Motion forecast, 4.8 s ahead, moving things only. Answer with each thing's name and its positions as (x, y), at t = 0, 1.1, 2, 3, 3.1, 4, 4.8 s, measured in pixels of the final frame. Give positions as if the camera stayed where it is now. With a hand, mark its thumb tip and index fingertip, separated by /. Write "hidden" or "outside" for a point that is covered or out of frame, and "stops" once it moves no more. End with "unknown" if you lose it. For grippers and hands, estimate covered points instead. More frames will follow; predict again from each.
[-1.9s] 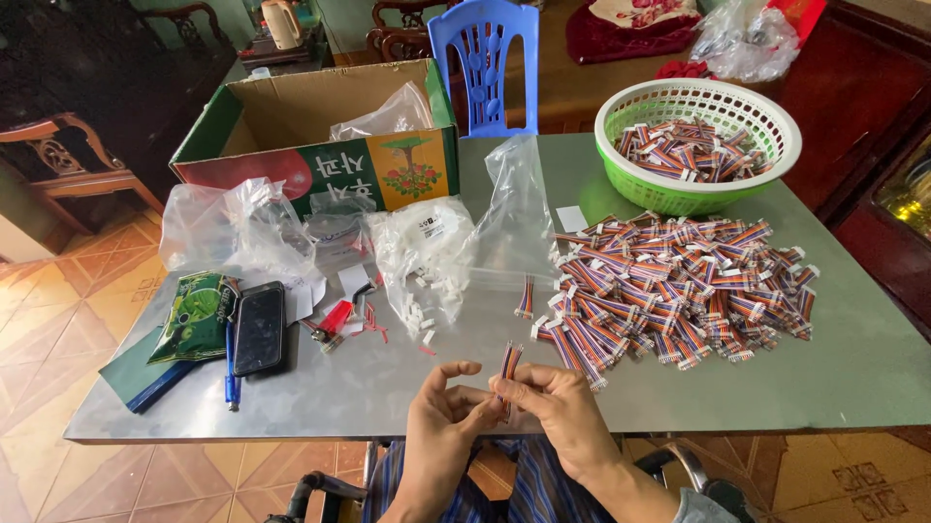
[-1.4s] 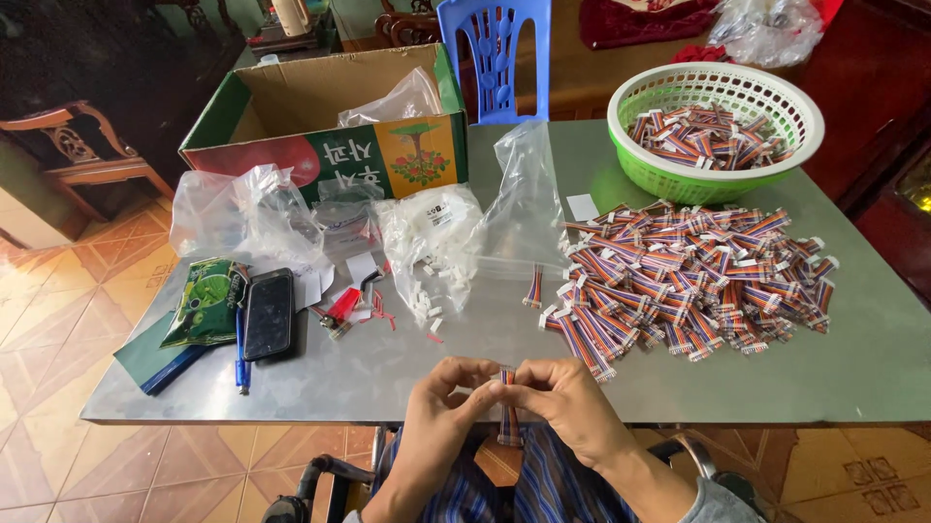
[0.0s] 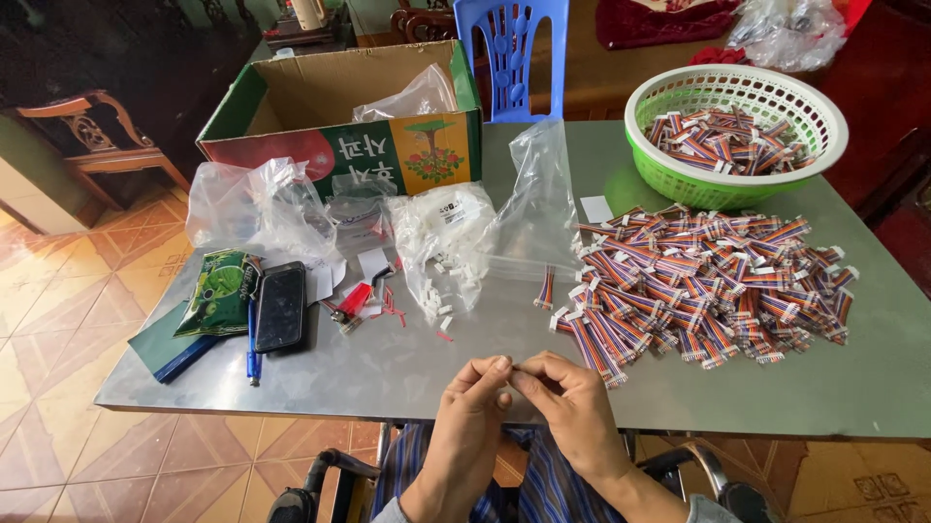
multicolored ribbon cable: (511, 378) (532, 363) (525, 375) (526, 367) (531, 369) (522, 370) (515, 373)
left hand: (505, 362)/(499, 375) (499, 352)/(502, 352) (508, 365)/(514, 359) (504, 366)/(513, 359) (504, 368)/(514, 357) (501, 363)/(514, 354) (502, 361)/(505, 377)
right hand: (512, 374)/(507, 386) (531, 363)/(530, 378) (524, 373)/(533, 397) (518, 365)/(522, 384) (519, 377)/(532, 387) (516, 373)/(522, 383) (508, 369)/(510, 387)

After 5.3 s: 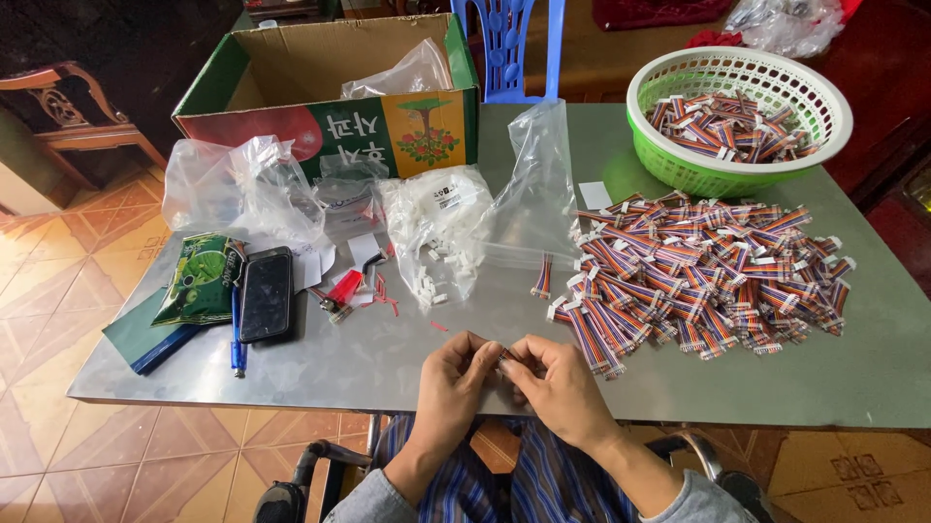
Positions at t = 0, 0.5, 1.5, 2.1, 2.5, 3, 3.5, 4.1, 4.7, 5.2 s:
multicolored ribbon cable: (508, 359) (506, 357) (579, 318) (551, 331) (552, 309) stops
multicolored ribbon cable: (543, 276) (543, 276) (523, 279) (505, 330) (520, 332) (520, 353) (510, 390) (520, 405) (532, 407) (518, 360)
small white connector: hidden hidden (563, 309) (536, 324) (558, 286) stops
left hand: (496, 345)/(495, 366) (491, 339)/(491, 363) (512, 299)/(509, 289) (500, 357)/(489, 335) (517, 361)/(496, 329) (511, 381)/(495, 334) (501, 363)/(501, 353) (520, 369)/(511, 381) (521, 370)/(515, 378) (507, 342)/(503, 360)
right hand: (503, 361)/(511, 382) (500, 358)/(514, 382) (573, 319)/(567, 338) (544, 330)/(557, 352) (510, 356)/(510, 366) (504, 364)/(510, 382) (498, 373)/(513, 390) (504, 379)/(527, 398) (513, 382)/(540, 399) (513, 354)/(514, 377)

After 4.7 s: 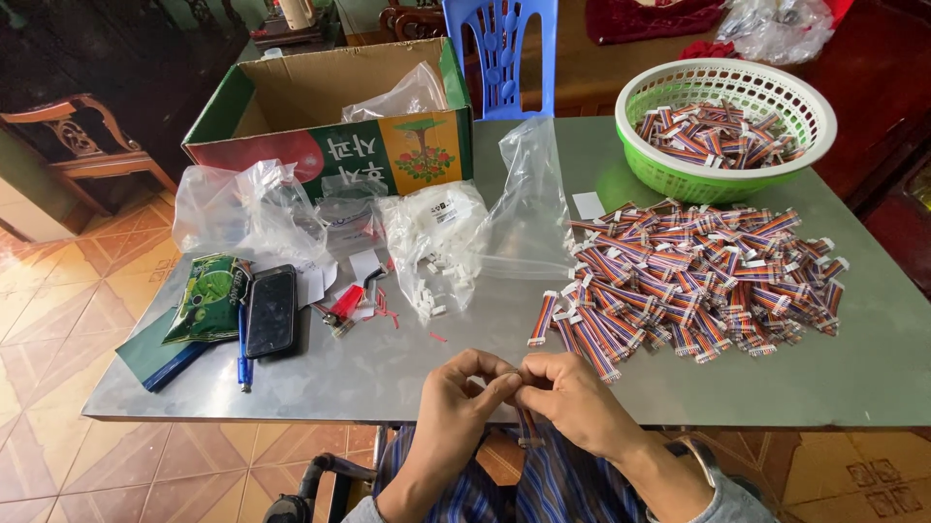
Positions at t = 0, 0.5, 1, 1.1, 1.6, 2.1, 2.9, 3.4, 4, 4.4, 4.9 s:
multicolored ribbon cable: (525, 413) (510, 366) (529, 348) (528, 350) (526, 359) (522, 367) stops
small white connector: hidden hidden hidden hidden (489, 349) (501, 356) (503, 366) stops
left hand: (516, 377)/(510, 385) (502, 350)/(499, 368) (437, 311)/(442, 311) (440, 307)/(443, 306) (482, 347)/(491, 338) (496, 353)/(503, 348) (498, 364)/(506, 357) stops
right hand: (509, 390)/(535, 405) (508, 362)/(510, 384) (526, 351)/(532, 371) (524, 353)/(534, 373) (519, 360)/(518, 377) (514, 368)/(516, 383) (516, 370)/(529, 391) (518, 373)/(530, 395) (511, 380)/(522, 390) (509, 377)/(517, 393) (507, 383)/(515, 394)

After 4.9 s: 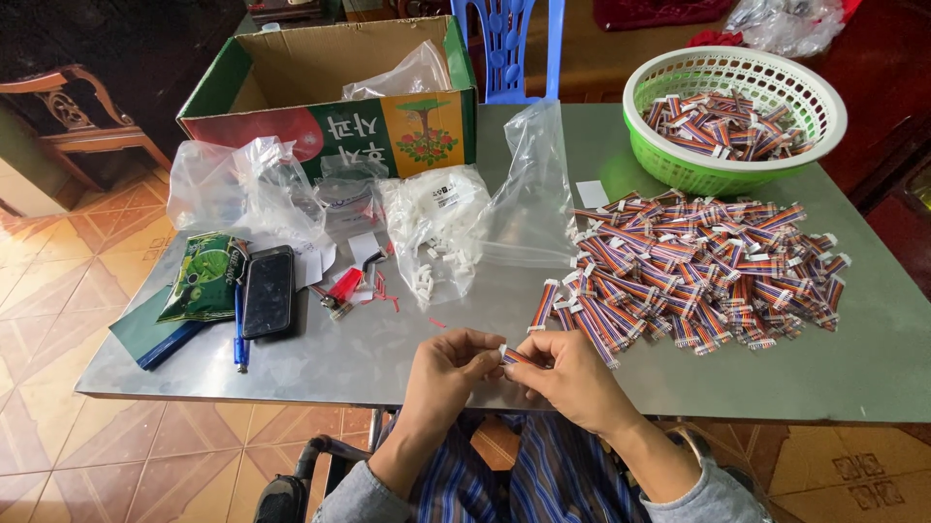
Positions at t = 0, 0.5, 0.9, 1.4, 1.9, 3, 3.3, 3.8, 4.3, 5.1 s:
plastic bag of white connectors: (436, 227) (436, 227) (436, 227) (436, 227) (436, 227) (436, 227) (436, 227) (436, 227) (436, 227) (447, 199)
left hand: (498, 354)/(504, 348) (494, 340)/(503, 346) (498, 344)/(498, 364) (497, 342)/(498, 364) (494, 343)/(495, 364) (491, 339)/(488, 364) (496, 337)/(494, 356) (464, 284)/(444, 280) (456, 269)/(439, 265) (427, 220)/(414, 233)
right hand: (506, 369)/(514, 379) (507, 363)/(519, 377) (505, 357)/(511, 373) (502, 354)/(503, 371) (496, 354)/(502, 371) (495, 352)/(521, 379) (501, 348)/(523, 374) stops

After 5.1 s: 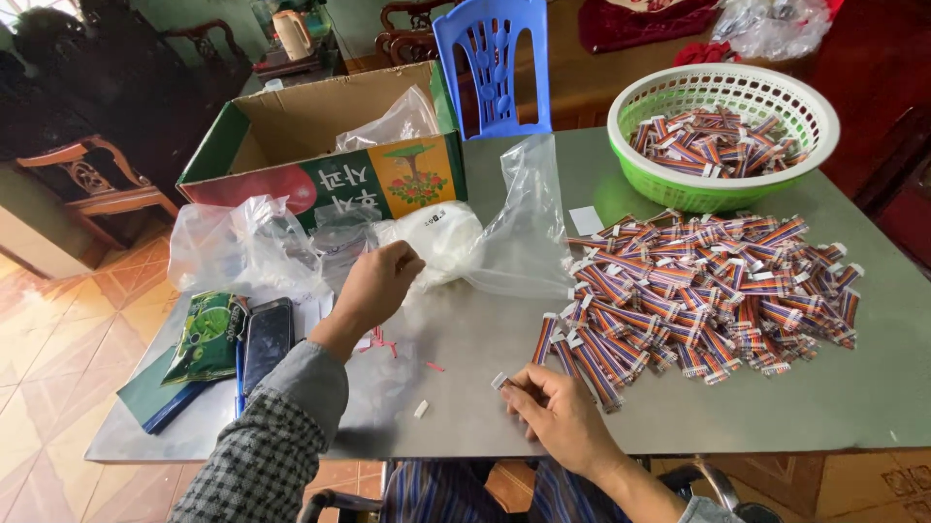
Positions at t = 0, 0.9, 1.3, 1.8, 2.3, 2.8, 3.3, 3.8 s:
plastic bag of white connectors: (433, 244) (429, 260) (430, 258) (429, 254) (430, 225) (421, 182) (422, 209) (403, 221)
left hand: (418, 264)/(406, 278) (434, 326)/(428, 331) (403, 296)/(410, 287) (413, 339)/(426, 307) (389, 234)/(404, 247) (374, 129)/(380, 133) (399, 168)/(398, 171) (388, 197)/(361, 176)

